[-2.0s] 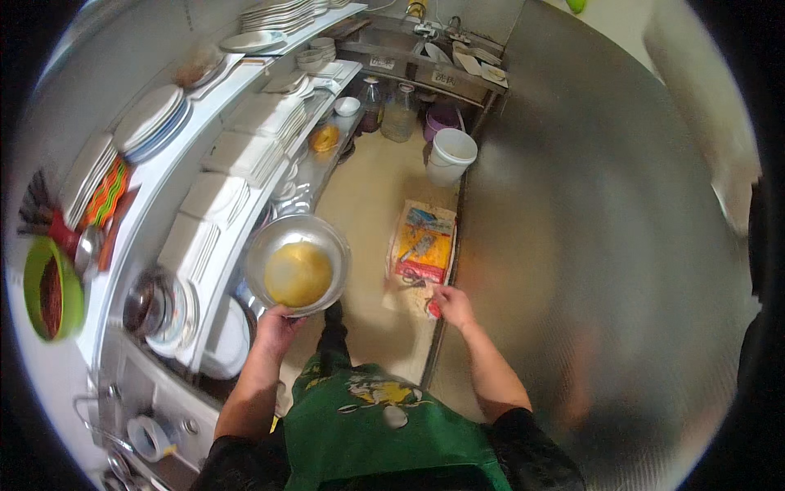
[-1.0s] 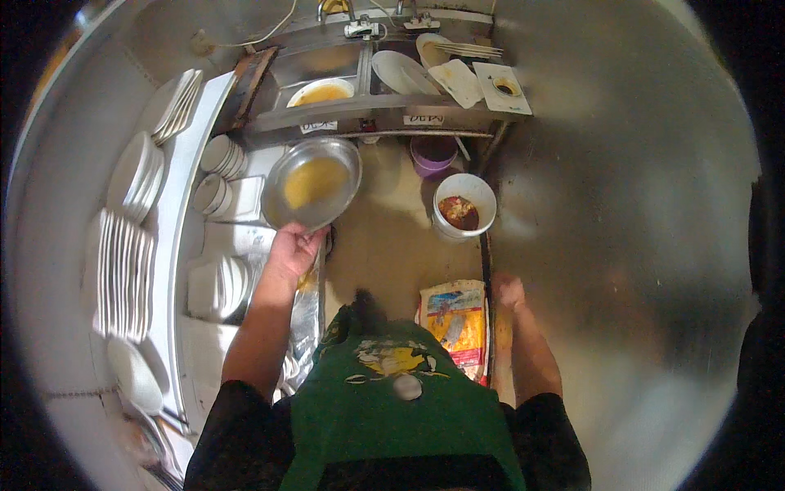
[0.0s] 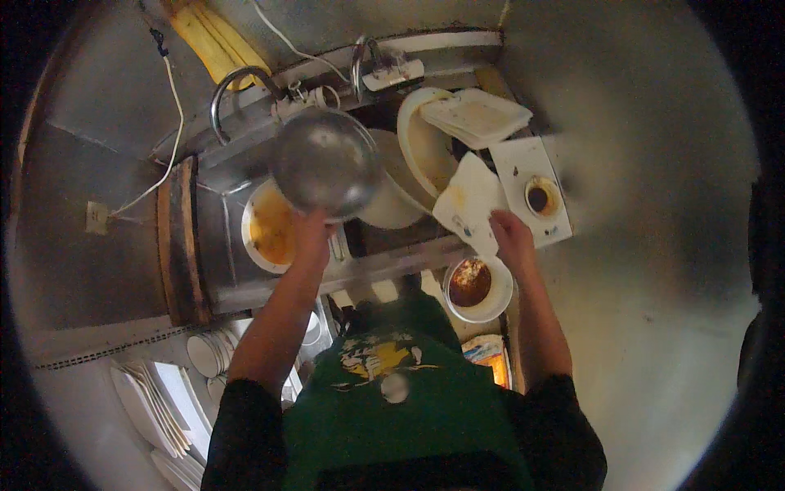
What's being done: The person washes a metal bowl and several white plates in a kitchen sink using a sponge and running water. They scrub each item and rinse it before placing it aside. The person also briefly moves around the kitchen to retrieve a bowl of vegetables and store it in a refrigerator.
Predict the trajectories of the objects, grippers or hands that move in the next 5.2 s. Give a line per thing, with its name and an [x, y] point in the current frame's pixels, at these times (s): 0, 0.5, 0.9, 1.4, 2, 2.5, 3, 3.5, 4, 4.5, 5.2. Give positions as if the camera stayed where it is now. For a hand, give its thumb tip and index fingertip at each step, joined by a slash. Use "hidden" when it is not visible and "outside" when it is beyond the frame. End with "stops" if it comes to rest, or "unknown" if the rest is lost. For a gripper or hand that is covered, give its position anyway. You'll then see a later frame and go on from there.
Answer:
large steel mixing bowl: [326, 164] [362, 180] [382, 171] [382, 171] [382, 171] [382, 171] [382, 171] [360, 198] [353, 134] [346, 120] [276, 125]
left hand: [322, 206]/[323, 203] [340, 228]/[338, 223] [336, 141]/[337, 141] [335, 117]/[353, 112] [338, 118]/[357, 113] [349, 115]/[365, 114] [342, 116]/[362, 110] [316, 217]/[310, 218] [339, 188]/[343, 185] [344, 169]/[349, 168] [289, 184]/[280, 177]
right hand: [496, 224]/[494, 215] [397, 86]/[402, 84] [357, 101]/[350, 102] [339, 129]/[343, 122] [336, 129]/[344, 118] [341, 132]/[345, 118] [365, 136]/[357, 123] [381, 79]/[389, 70] [381, 77]/[402, 81] [379, 75]/[397, 51] [411, 58]/[417, 21]

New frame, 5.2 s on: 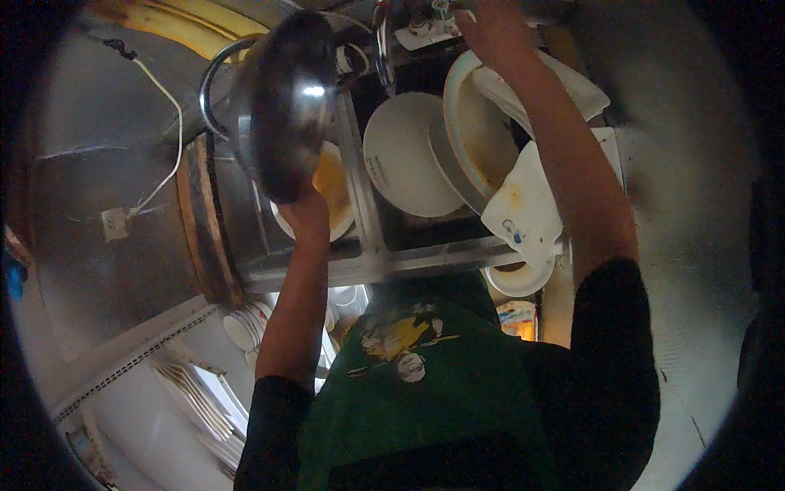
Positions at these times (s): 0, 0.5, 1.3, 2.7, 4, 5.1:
large steel mixing bowl: [285, 108] [353, 146] [392, 168] hidden hidden hidden
left hand: [312, 172]/[300, 161] [358, 204]/[363, 185] [359, 127]/[371, 131] [527, 405]/[529, 403] [521, 468]/[521, 467] outside
right hand: [468, 10]/outside [574, 343]/[595, 336] [433, 417]/[434, 415] [410, 452]/[407, 449] outside outside

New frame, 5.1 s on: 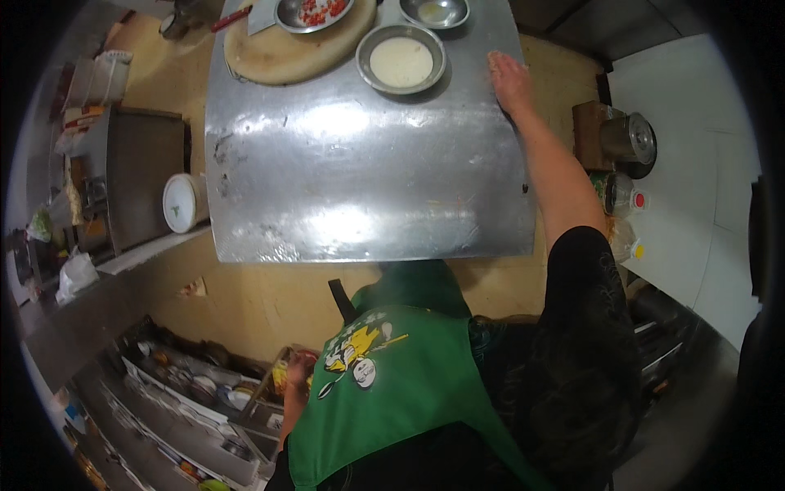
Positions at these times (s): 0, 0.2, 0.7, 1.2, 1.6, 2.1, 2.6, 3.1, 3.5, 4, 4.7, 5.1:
beige cleaning cloth: [505, 71] [457, 136] [505, 175] [352, 166] [240, 216] [327, 225] [626, 179] [633, 171] [621, 101] outside [497, 3] [455, 17]
steel bowl of white batter: [401, 59] [401, 59] [401, 59] [401, 59] [401, 59] [401, 59] [401, 59] [401, 59] [401, 59] [422, 52] [495, 7] [515, 30]
left hand: [307, 356]/[308, 355] [322, 332]/[319, 326] [370, 366]/[369, 365] [341, 347]/[336, 341] [380, 370]/[378, 369] [368, 351]/[365, 347] [408, 314]/[401, 308] [497, 166]/[484, 154] [428, 103]/[424, 103] [442, 89]/[429, 93] [510, 38]/[489, 44] [526, 55]/[502, 67]
right hand: [496, 73]/[495, 59] [447, 137]/[442, 124] [498, 169]/[495, 151] [346, 170]/[333, 156] [248, 218]/[235, 212] [328, 234]/[318, 234] [632, 160]/[630, 170] [631, 161]/[632, 163] [621, 91]/[614, 90] outside [474, 3]/[454, 10] [450, 38]/[435, 46]

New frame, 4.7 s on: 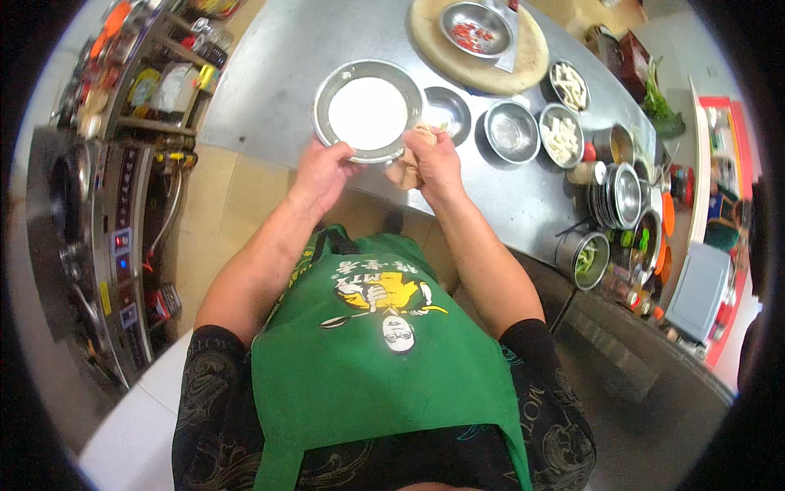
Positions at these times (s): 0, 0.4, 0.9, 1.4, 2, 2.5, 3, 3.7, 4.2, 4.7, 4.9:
beige cleaning cloth: [406, 167] [404, 123] [329, 80] [206, 76] [152, 68] [371, 146] [301, 231] [276, 127] [386, 134] [493, 138] [502, 150]
steel bowl of white batter: [368, 112] [342, 131] [242, 74] [129, 98] [104, 105] [115, 122] [81, 161] [81, 161] hidden hidden hidden
small empty steel bowl: [512, 131] [512, 131] [512, 131] [512, 131] [512, 131] [512, 131] [512, 131] [512, 131] [512, 131] [508, 137] [514, 149]
left hand: [350, 146]/[354, 128] [335, 168]/[336, 146] [253, 125]/[253, 114] [165, 146]/[169, 135] [122, 142]/[131, 130] [124, 149]/[126, 146] [133, 142]/[133, 132] [283, 103]/[294, 111] [402, 116]/[399, 121] [485, 126]/[484, 107] [489, 132]/[487, 119]
right hand: [408, 134]/[415, 129] [380, 107]/[380, 97] [304, 65]/[303, 62] [182, 87]/[182, 86] [143, 61]/[147, 66] [385, 122]/[373, 123] [318, 226]/[311, 222] [308, 192]/[325, 176] [465, 263]/[478, 255] [507, 165]/[500, 169] [520, 176]/[511, 181]

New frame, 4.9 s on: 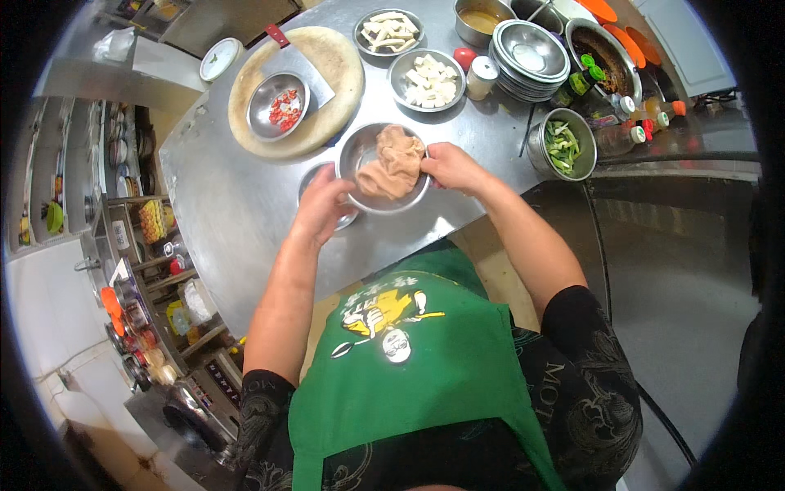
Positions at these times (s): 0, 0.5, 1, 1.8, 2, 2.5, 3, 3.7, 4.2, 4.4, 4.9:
beige cleaning cloth: [390, 163] [337, 186] [358, 205] [417, 190] [368, 175] [413, 221] [495, 177] [479, 125] [501, 214] [518, 335] [485, 388]
small empty steel bowl: [381, 168] [353, 186] [317, 198] [261, 238] [261, 238] [261, 238] [261, 238] [261, 238] [261, 238] [262, 231] [425, 249]
small steel bowl with residue: [321, 194] [321, 194] [329, 187] [339, 178] [360, 174] [411, 182] [532, 52] stops
left hand: [351, 183]/[348, 164] [349, 217]/[360, 181] [310, 231]/[305, 194] [334, 209]/[339, 203] [354, 213]/[356, 188] [380, 208]/[394, 170] [503, 60]/[497, 59] [300, 281]/[301, 281] [250, 247]/[256, 246] [256, 244]/[255, 240] [384, 250]/[382, 242]
right hand: [423, 165]/[426, 172] [347, 189]/[337, 181] [378, 210]/[363, 202] [420, 184]/[413, 175] [387, 192]/[382, 164] [416, 228]/[419, 224] [515, 189]/[517, 171] [447, 133]/[469, 115] [500, 217]/[502, 209] [533, 334]/[528, 330] [499, 384]/[495, 382]

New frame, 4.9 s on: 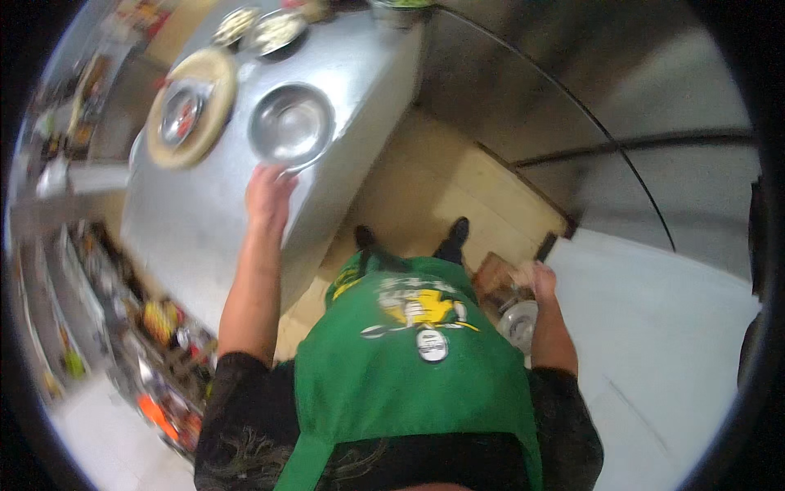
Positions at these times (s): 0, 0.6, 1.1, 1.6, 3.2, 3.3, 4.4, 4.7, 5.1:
beige cleaning cloth: [524, 276] [580, 182] [588, 182] hidden [530, 247] [526, 246] [524, 262] [517, 262] [506, 267]
small empty steel bowl: [291, 126] [303, 26] outside outside hidden hidden hidden hidden hidden
steel pot of green vegetables: [402, 7] [402, 7] [402, 7] [374, 9] [565, 225] [563, 225] [558, 238] [551, 238] [541, 240]
steel refrigerator door: [595, 199] [595, 199] [589, 184] [586, 202] [569, 266] stops
steel bowl of red food: hidden hidden hidden hidden [610, 133] [610, 133] [607, 128] [643, 174] [639, 160]
left hand: [277, 167]/[274, 163] [282, 58]/[285, 60] outside [347, 28]/[348, 35] [547, 203]/[543, 198] [549, 204]/[544, 199] [578, 109]/[574, 98] [628, 150]/[625, 149] [633, 161]/[631, 162]
right hand: [534, 261]/[530, 264] [583, 171]/[592, 155] [592, 173]/[599, 156] [587, 195]/[591, 195] [545, 239]/[538, 240] [541, 239]/[535, 240] [536, 257]/[531, 256] [532, 257]/[526, 257] [517, 261]/[514, 260]

